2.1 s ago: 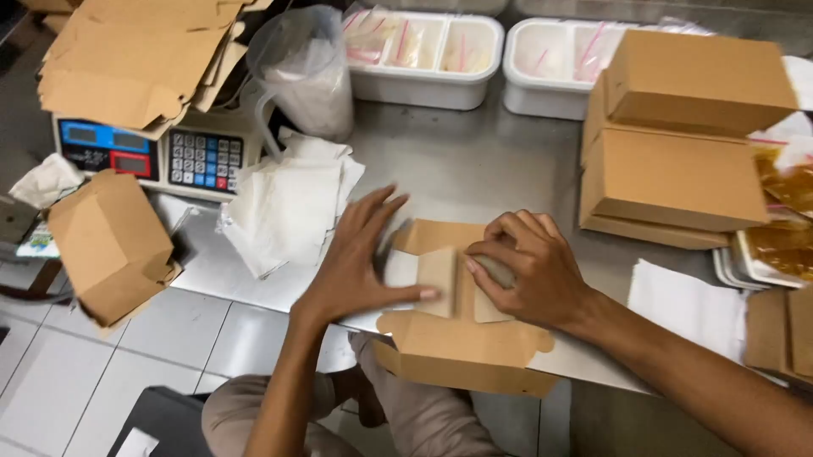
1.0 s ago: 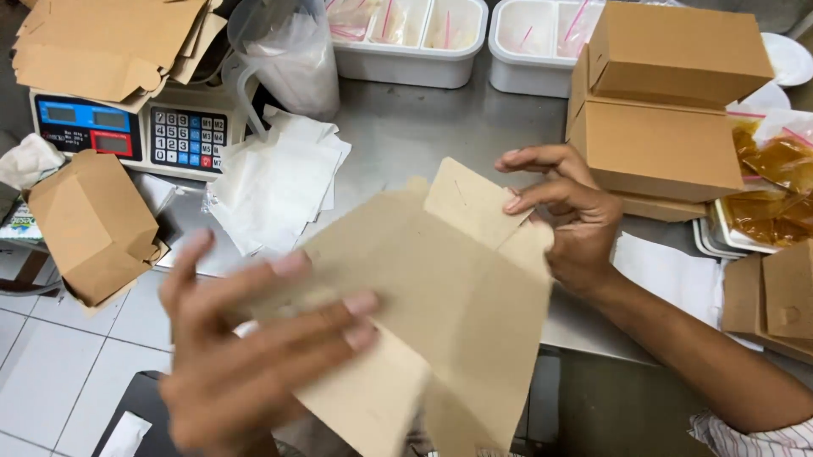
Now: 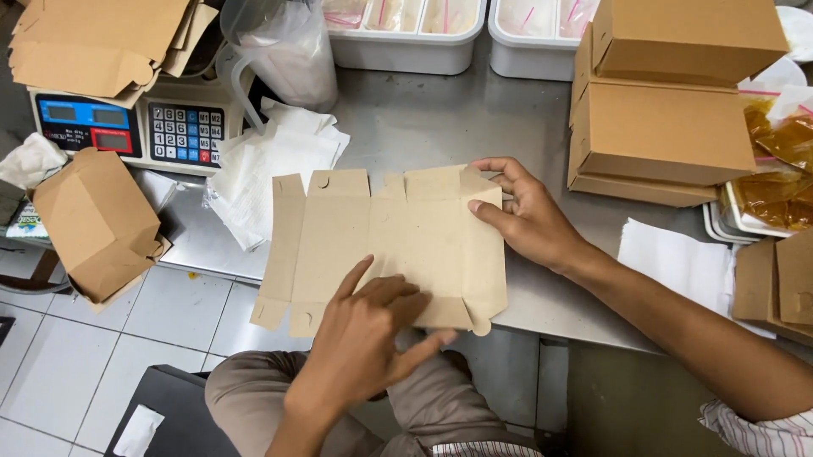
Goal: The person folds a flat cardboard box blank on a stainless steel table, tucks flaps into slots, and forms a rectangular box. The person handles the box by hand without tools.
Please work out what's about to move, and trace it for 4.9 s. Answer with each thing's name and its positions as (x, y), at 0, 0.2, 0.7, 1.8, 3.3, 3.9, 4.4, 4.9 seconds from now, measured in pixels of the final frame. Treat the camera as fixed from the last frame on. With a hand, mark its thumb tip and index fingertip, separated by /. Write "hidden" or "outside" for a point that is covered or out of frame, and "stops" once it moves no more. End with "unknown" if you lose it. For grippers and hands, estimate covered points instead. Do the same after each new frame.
flat kraft cardboard box blank: (387, 248) (383, 248) (371, 247) stops
left hand: (455, 338)/(421, 311) (440, 291)/(425, 270) (451, 322)/(423, 199) (441, 281)/(438, 222) (436, 274)/(445, 232) stops
right hand: (472, 205)/(470, 171) (474, 206)/(476, 165) (459, 232)/(444, 190) (461, 215)/(456, 200) (465, 221)/(464, 225) (459, 242)/(453, 245) (446, 281)/(433, 284) (461, 233)/(457, 235)

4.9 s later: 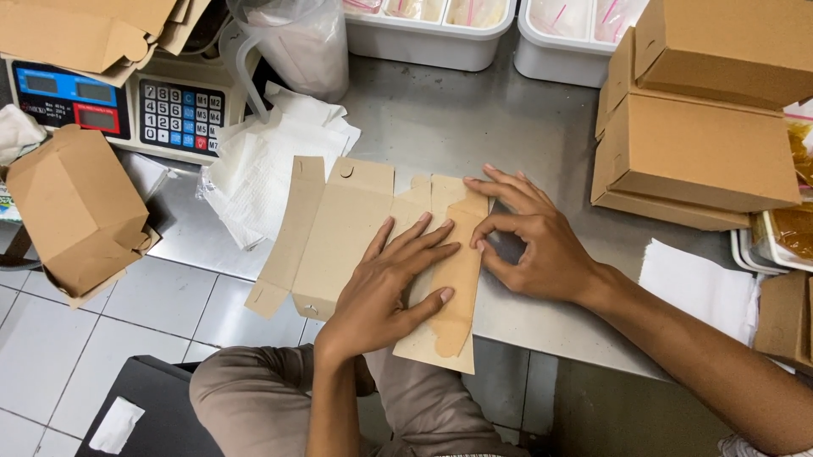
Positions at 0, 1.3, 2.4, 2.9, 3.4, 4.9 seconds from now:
right hand: (479, 246)/(475, 248) (473, 293)/(462, 298) (486, 227)/(472, 213) (462, 312)/(443, 211) (469, 280)/(448, 205) (469, 269)/(451, 211)

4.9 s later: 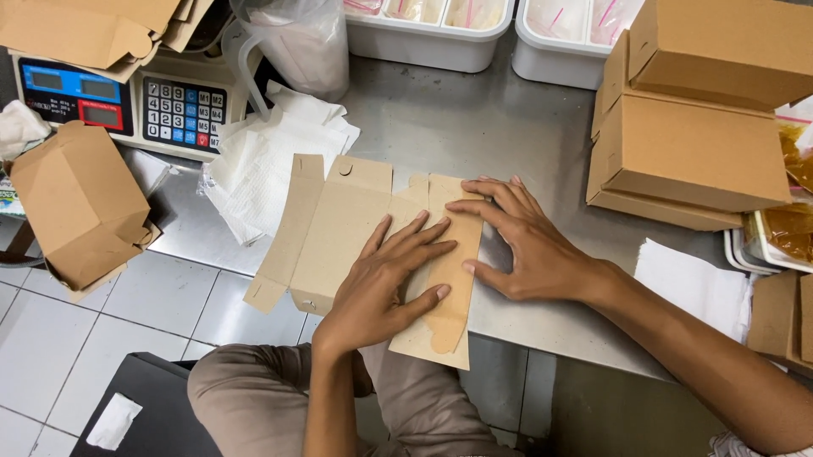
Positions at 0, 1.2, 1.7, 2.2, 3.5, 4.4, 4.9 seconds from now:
flat kraft cardboard box blank: (377, 251) (378, 251) (377, 253) (379, 255) (403, 235) (407, 205) (406, 206)
left hand: (451, 290)/(459, 245) (451, 288)/(460, 243) (451, 290)/(461, 245) (451, 296)/(457, 233) (495, 301)/(523, 210) (438, 316)/(468, 302) (479, 336)/(484, 288)
right hand: (466, 266)/(448, 209) (469, 246)/(454, 204) (480, 216)/(466, 203) (467, 270)/(462, 194) (517, 202)/(512, 168) (487, 257)/(453, 240) (475, 273)/(438, 250)

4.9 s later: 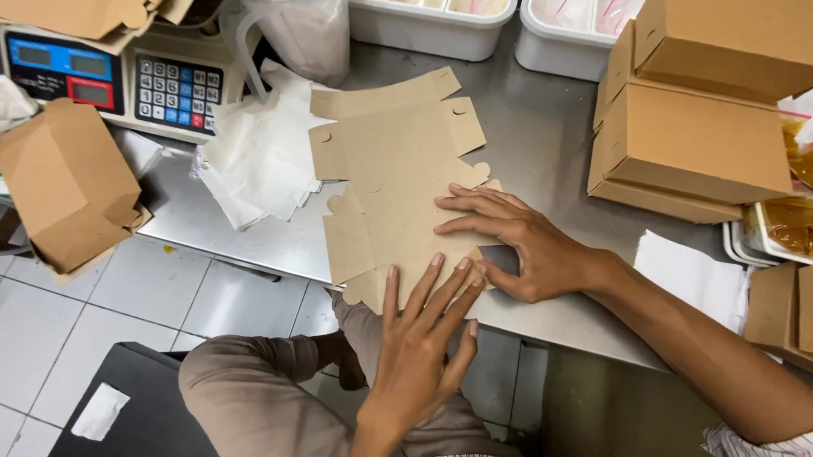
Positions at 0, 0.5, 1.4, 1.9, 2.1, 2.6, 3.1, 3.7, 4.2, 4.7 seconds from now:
right hand: (473, 260)/(436, 236) (474, 273)/(430, 225) (470, 247)/(433, 219) (470, 283)/(429, 225) (470, 266)/(429, 223) (468, 243)/(433, 218) (470, 265)/(431, 223) (467, 263)/(431, 227) (465, 250)/(433, 223) (471, 261)/(432, 226)

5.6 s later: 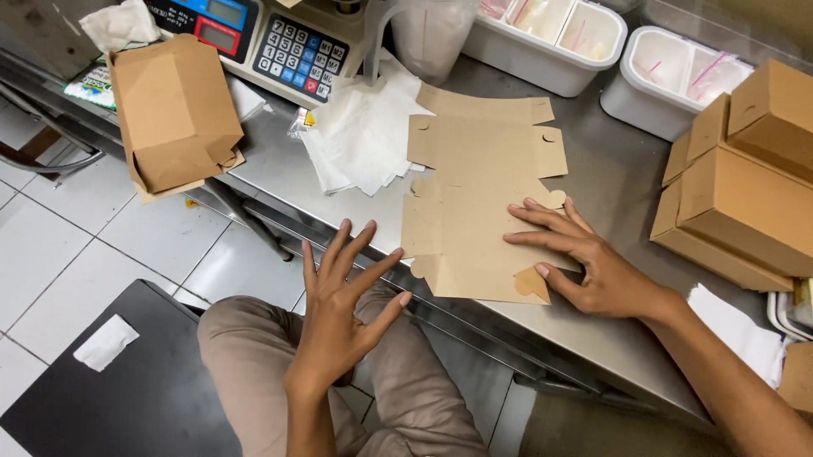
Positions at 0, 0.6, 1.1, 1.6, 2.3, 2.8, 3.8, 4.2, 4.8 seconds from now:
flat kraft cardboard box blank: (480, 197) (489, 198) (508, 203) (531, 192) stops
left hand: (408, 296)/(404, 255) (425, 289)/(420, 269) (504, 313)/(507, 300) (524, 295)/(514, 292) (526, 298)/(523, 246) (519, 296)/(523, 244) (522, 306)/(523, 244) (525, 310)/(525, 244) (516, 288)/(522, 244)
right hand: (537, 266)/(506, 240) (539, 285)/(510, 246) (537, 267)/(531, 243) (526, 293)/(523, 228) stops

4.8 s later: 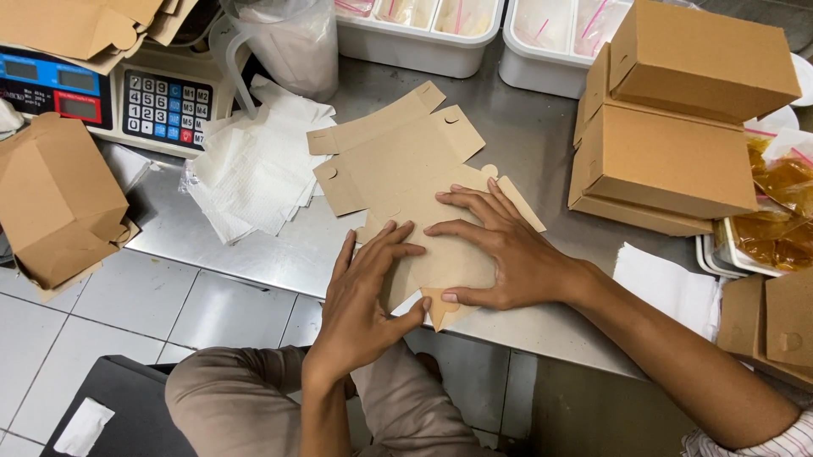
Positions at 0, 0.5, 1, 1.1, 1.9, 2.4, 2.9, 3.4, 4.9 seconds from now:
left hand: (429, 301)/(425, 255) (425, 289)/(423, 254) (439, 320)/(427, 255) (441, 321)/(428, 255) (426, 289)/(424, 255) (435, 317)/(426, 257) (433, 311)/(425, 254) (430, 293)/(425, 255) (425, 293)/(424, 257)

